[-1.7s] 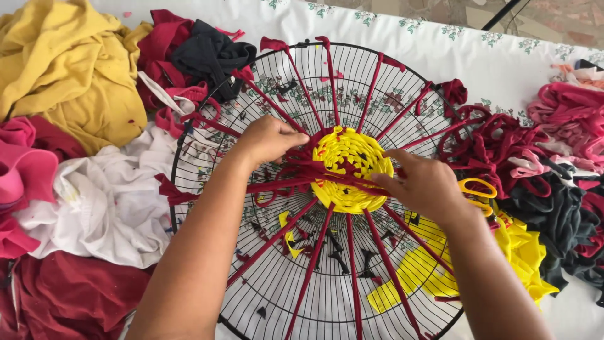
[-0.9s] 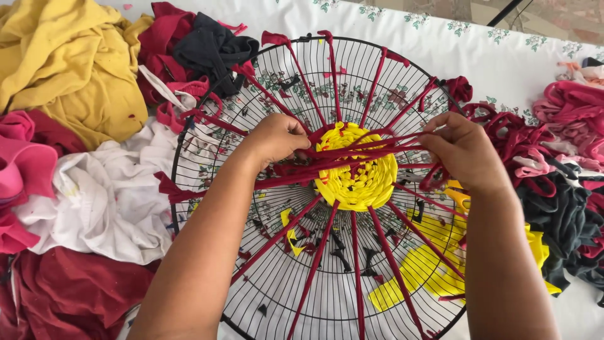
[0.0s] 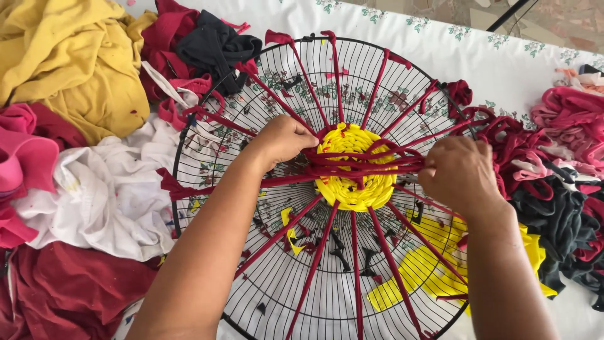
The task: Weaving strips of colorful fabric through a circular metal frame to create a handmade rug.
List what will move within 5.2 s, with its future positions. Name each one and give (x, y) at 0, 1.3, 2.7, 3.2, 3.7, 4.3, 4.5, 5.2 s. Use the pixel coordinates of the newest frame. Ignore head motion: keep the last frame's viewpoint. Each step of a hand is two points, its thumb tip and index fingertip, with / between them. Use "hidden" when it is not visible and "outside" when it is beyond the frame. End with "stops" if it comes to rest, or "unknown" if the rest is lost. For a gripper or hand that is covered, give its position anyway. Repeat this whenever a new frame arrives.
long dark red fabric strip: (368, 162) (397, 172) (365, 174) (395, 178) (386, 175) (378, 165) (372, 170) (377, 179)
left hand: (315, 140)/(314, 144) (318, 144)/(312, 139) (319, 142)/(315, 144) (323, 139)/(313, 142) (350, 128)/(332, 121) (348, 129)/(324, 119) (354, 118)/(329, 118) (315, 162)/(309, 152)
right hand: (429, 172)/(432, 172) (313, 189)/(337, 174) (350, 213)/(351, 162) (413, 186)/(419, 143) (394, 181)/(386, 172) (398, 172)/(397, 160) (384, 188)/(389, 151) (399, 205)/(394, 176)

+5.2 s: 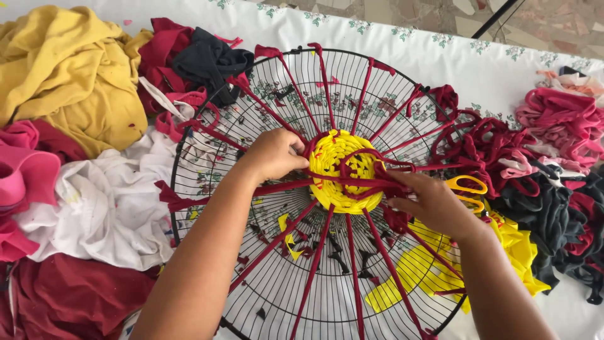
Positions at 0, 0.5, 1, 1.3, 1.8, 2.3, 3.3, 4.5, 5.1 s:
long dark red fabric strip: (368, 180) (350, 156) (317, 182) (319, 184) (339, 194) (334, 196) (326, 195) (415, 190) (416, 185)
left hand: (308, 166)/(302, 157) (303, 167)/(303, 152) (301, 150)/(305, 154) (310, 161)/(306, 152) (309, 164)/(306, 153) (309, 165)/(304, 152) (309, 167)/(303, 151) (303, 151)/(299, 145) (304, 178)/(297, 172)
right hand: (391, 205)/(385, 177) (376, 151)/(370, 129) (295, 215)/(293, 216) (302, 217)/(281, 215) (384, 187)/(384, 186) (370, 197)/(362, 185) (335, 218)/(333, 219) (320, 219)/(333, 202) (324, 217)/(331, 226)

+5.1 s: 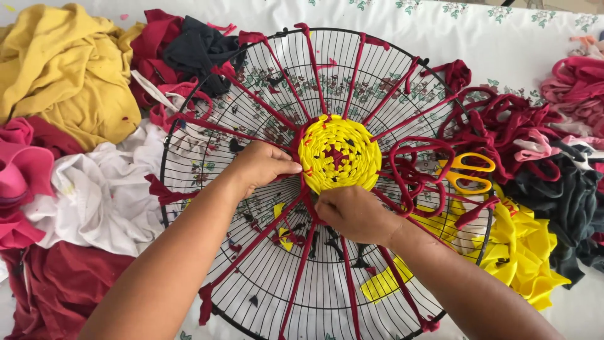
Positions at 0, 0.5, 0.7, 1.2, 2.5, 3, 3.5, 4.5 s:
long dark red fabric strip: (417, 175) (415, 177) (416, 174) (414, 166) (406, 162) (405, 177) (407, 179) (388, 132)
left hand: (299, 170)/(293, 163) (303, 172)/(295, 169) (300, 177)/(294, 178) (304, 178)/(303, 174) (314, 193)/(305, 188) (313, 193)/(316, 186) (315, 196)/(313, 184) (325, 200)/(326, 194)
right hand: (319, 209)/(327, 219) (301, 204)/(314, 204) (310, 208)/(316, 214) (343, 194)/(335, 206) (400, 222)/(375, 169) (426, 201)/(414, 136) (434, 164)/(435, 137) (397, 133)/(405, 97)

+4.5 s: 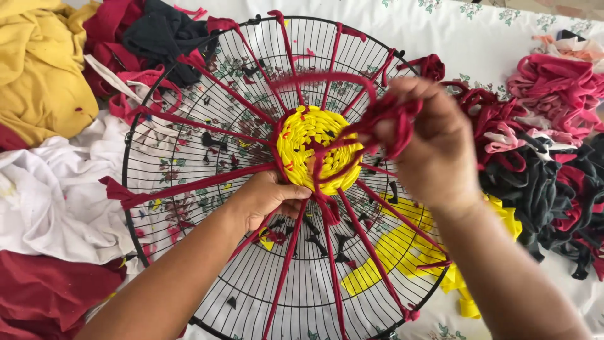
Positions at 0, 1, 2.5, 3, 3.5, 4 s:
long dark red fabric strip: (373, 125) (320, 196) (339, 161) (385, 135) (385, 125) (390, 141)
left hand: (306, 195)/(308, 189) (304, 192)/(303, 180) (301, 188)/(300, 177) (301, 191)/(300, 181) (298, 191)/(296, 178) (305, 190)/(305, 183)
right hand: (381, 126)/(390, 89) (373, 213)/(351, 214) (365, 172)/(359, 163) (329, 197)/(335, 197) (353, 177)/(358, 168) (327, 200)/(335, 201)

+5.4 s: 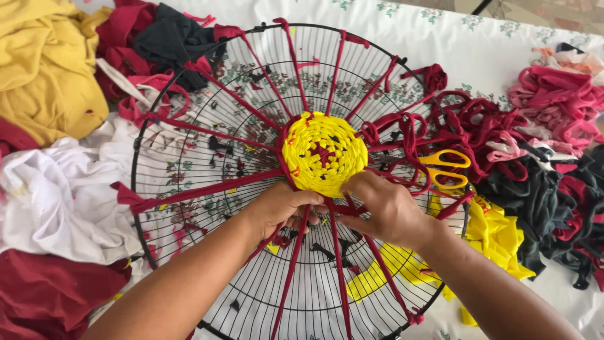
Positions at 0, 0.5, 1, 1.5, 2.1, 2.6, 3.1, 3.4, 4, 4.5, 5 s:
round black wire frame with red spokes and yellow woven center: (324, 155) (322, 154) (310, 155) (310, 155) (309, 157) stops
long dark red fabric strip: (401, 142) (401, 143) (388, 147) (384, 144) (384, 177) (339, 226) (344, 232) (348, 234) (345, 236) (369, 218) (361, 217)
left hand: (319, 202)/(321, 198) (308, 178)/(311, 184) (295, 179)/(293, 188) (339, 190)/(339, 192) (334, 199)/(337, 198) (326, 189)/(324, 200) (326, 194)/(324, 203) (330, 197)/(327, 209) (333, 190)/(332, 205) (332, 188)/(327, 202) (329, 192)/(330, 200)
right hand: (339, 219)/(341, 185) (341, 195)/(348, 202) (347, 198)/(346, 209) (358, 190)/(354, 183) (390, 149)/(380, 142) (352, 210)/(340, 200) (379, 218)/(375, 217) (352, 205)/(345, 191) (365, 216)/(341, 191) (379, 185)/(382, 171) (379, 205)/(367, 200)

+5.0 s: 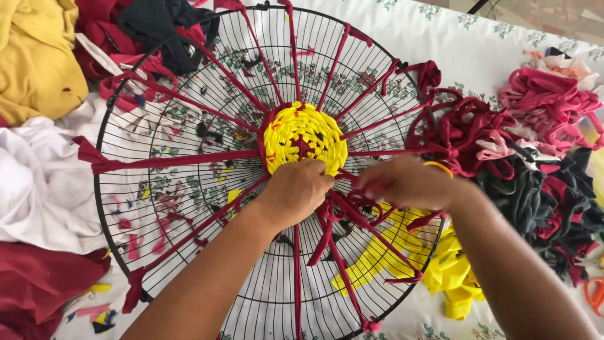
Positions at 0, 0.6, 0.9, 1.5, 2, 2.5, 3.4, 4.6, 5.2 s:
long dark red fabric strip: (349, 206) (390, 181) (413, 123) (353, 165) (370, 141) (396, 144) (365, 172) (368, 97) (356, 93)
left hand: (318, 180)/(319, 188) (305, 161)/(326, 143) (313, 179)/(324, 164) (348, 119)/(366, 111) (345, 123)/(362, 112) (352, 134)/(363, 127) (358, 132)/(362, 127) (366, 100)/(371, 97) (335, 91)/(349, 65)
right hand: (368, 195)/(356, 190) (406, 179)/(391, 163) (449, 101)/(447, 80) (361, 162)/(363, 152) (395, 121)/(394, 107) (419, 105)/(422, 95) (372, 141)/(376, 128) (375, 102)/(375, 95) (362, 139)/(363, 137)

